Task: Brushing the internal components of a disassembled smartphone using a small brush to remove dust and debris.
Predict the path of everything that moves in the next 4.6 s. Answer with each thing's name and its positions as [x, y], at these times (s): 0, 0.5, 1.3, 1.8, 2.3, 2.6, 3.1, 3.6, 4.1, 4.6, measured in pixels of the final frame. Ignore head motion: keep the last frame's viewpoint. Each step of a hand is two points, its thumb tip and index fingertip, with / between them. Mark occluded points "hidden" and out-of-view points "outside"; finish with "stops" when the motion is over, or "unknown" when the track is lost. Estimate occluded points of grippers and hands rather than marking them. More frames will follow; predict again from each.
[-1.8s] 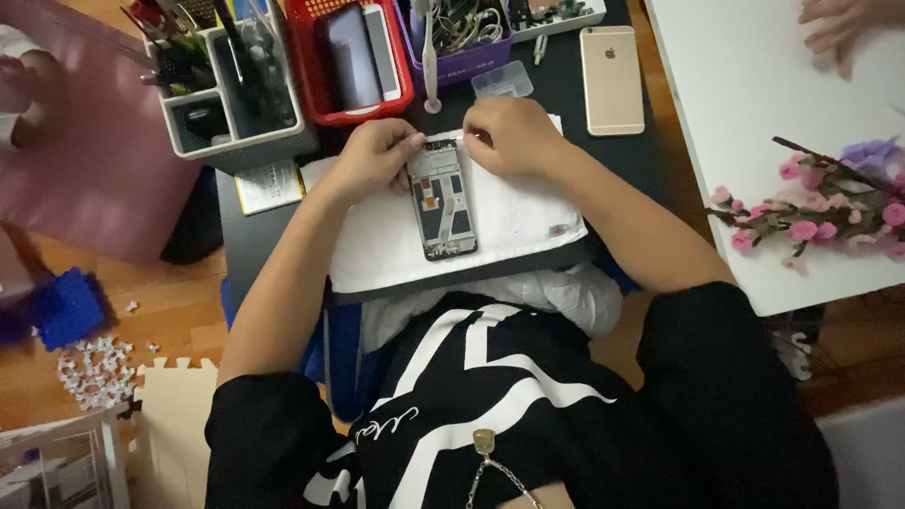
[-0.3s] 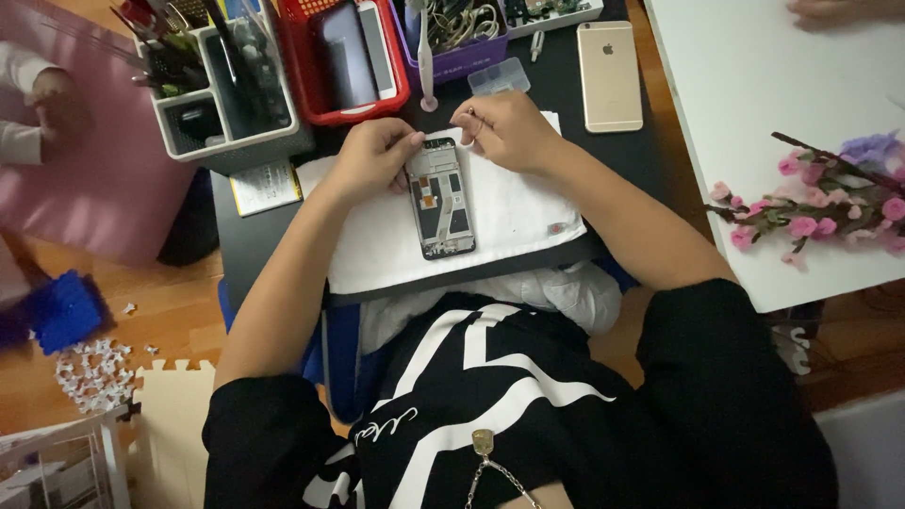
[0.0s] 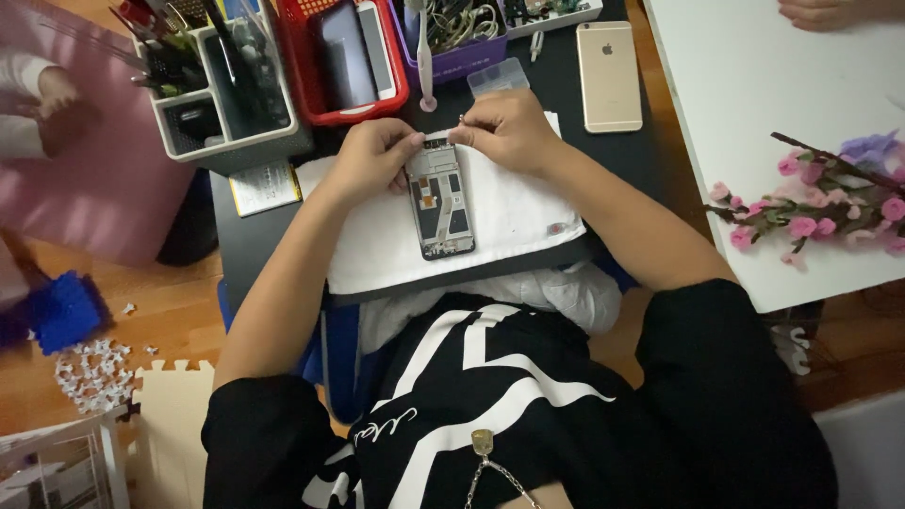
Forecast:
pink and white toothbrush: [424, 51] [424, 51] [424, 51] [424, 51] [424, 51] [424, 51] [424, 51] [424, 51] [400, 59] [430, 38]
right hand: [447, 136]/[474, 139] [458, 115]/[448, 110] [458, 128]/[455, 125] [489, 102]/[485, 97] [494, 71]/[494, 66] [542, 30]/[545, 33] [557, 43]/[552, 40] [478, 56]/[481, 29] [422, 100]/[429, 83] [434, 88]/[445, 88]

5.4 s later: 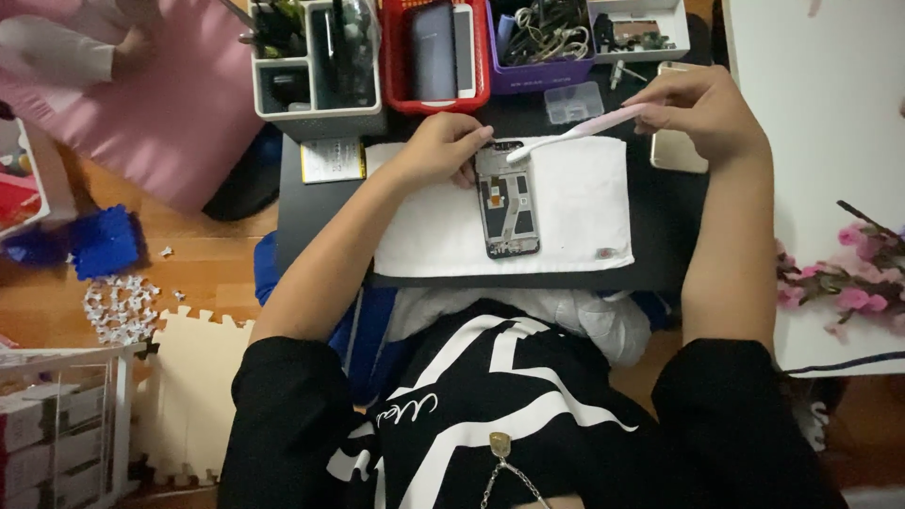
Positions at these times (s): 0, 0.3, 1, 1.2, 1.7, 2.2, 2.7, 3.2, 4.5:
pink and white toothbrush: [587, 129] [564, 129] [567, 127] [550, 132] [565, 121] [555, 131] [576, 129] [590, 131] [574, 144]
right hand: [636, 112]/[625, 104] [611, 117]/[603, 108] [611, 113]/[603, 105] [597, 121]/[589, 111] [612, 109]/[606, 98] [602, 123]/[594, 113] [629, 123]/[623, 114] [640, 125]/[633, 117] [619, 127]/[613, 118]

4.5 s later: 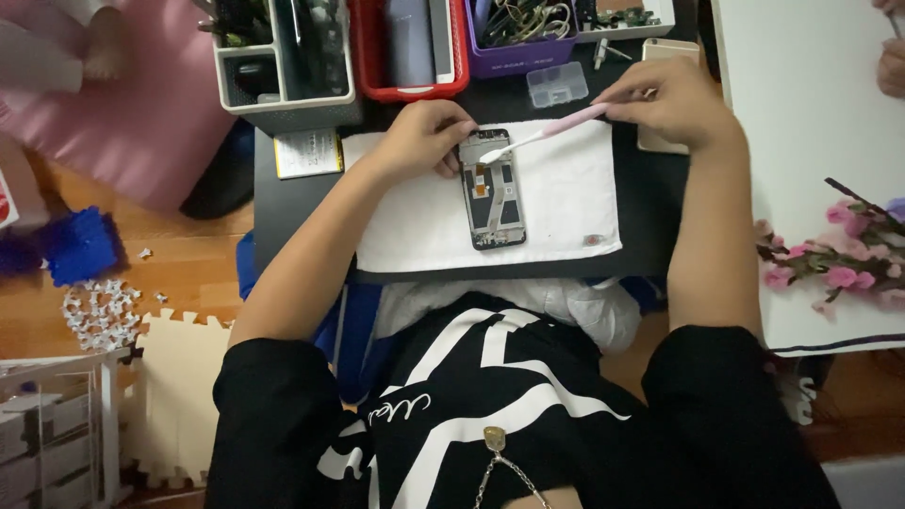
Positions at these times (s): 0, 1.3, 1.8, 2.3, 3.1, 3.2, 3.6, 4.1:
pink and white toothbrush: [557, 127] [539, 143] [538, 135] [554, 132] [566, 140] [569, 157] [565, 156] [557, 149]
right hand: [603, 109]/[597, 99] [583, 126]/[575, 118] [586, 120]/[579, 112] [601, 119]/[599, 111] [610, 120]/[605, 113] [615, 138]/[610, 132] [613, 133]/[606, 129] [599, 124]/[597, 118]

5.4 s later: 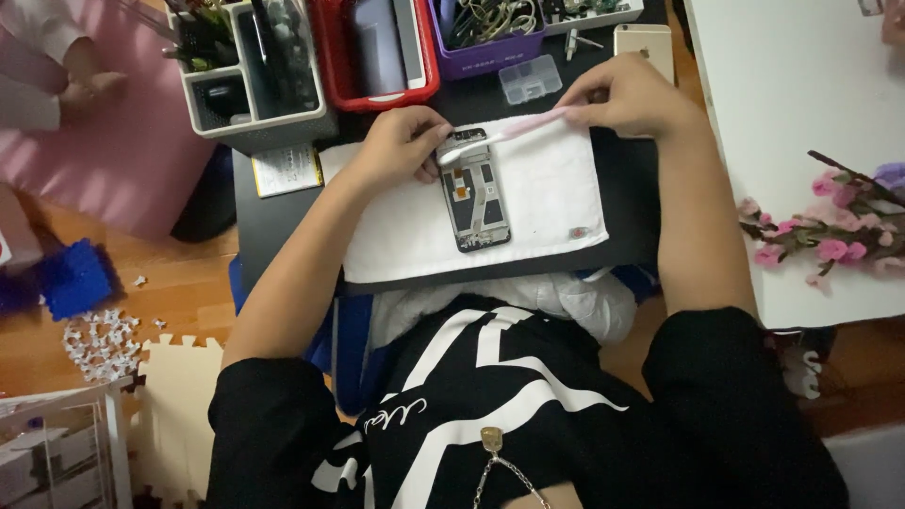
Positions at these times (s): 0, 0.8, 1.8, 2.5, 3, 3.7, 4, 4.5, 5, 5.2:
pink and white toothbrush: [515, 131] [509, 135] [526, 124] [518, 131] [521, 126] [500, 128] [526, 110] [513, 121] [502, 131] [521, 113]
right hand: [563, 118]/[557, 112] [557, 124]/[550, 119] [577, 110]/[571, 102] [566, 118]/[563, 113] [569, 108]/[567, 106] [537, 114]/[535, 105] [565, 88]/[566, 79] [549, 105]/[545, 98] [538, 112]/[538, 105] [558, 94]/[561, 87]

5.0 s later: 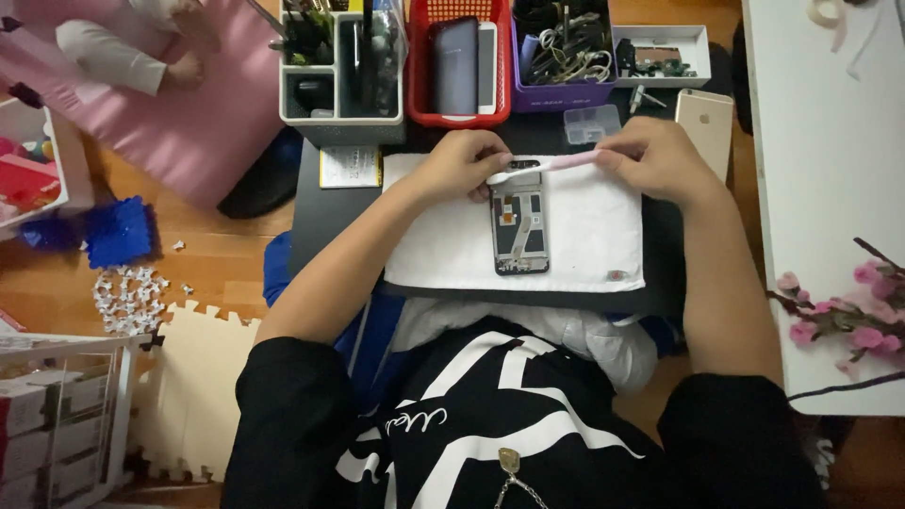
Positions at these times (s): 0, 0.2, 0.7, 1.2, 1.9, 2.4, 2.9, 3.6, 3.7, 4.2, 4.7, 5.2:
pink and white toothbrush: [559, 164] [580, 150] [566, 157] [570, 154] [574, 150] [589, 147] [578, 154] [600, 148] [590, 150] [581, 160] [580, 171] [587, 176]
right hand: [598, 153]/[598, 146] [620, 139]/[623, 133] [603, 145]/[604, 145] [610, 147]/[609, 144] [612, 144]/[614, 141] [634, 143]/[631, 141] [620, 153]/[617, 148] [648, 143]/[644, 149] [638, 150]/[635, 148] [625, 162]/[617, 160] [622, 168]/[616, 167] [629, 176]/[623, 174]

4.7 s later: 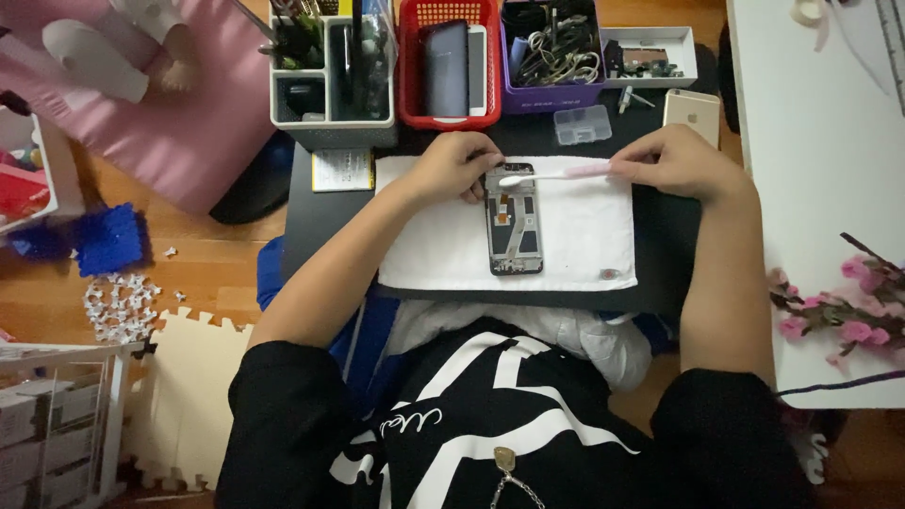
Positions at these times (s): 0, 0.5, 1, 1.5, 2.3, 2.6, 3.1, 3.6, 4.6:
pink and white toothbrush: [571, 173] [578, 177] [585, 179] [594, 176] [577, 194] [566, 210] [563, 219] [560, 217] [556, 216]
right hand: [613, 169]/[606, 168] [619, 177]/[613, 175] [629, 172]/[622, 175] [638, 167]/[630, 171] [618, 181]/[611, 177] [600, 191]/[596, 186] [595, 200]/[589, 191] [592, 199]/[588, 192] [581, 200]/[579, 193]

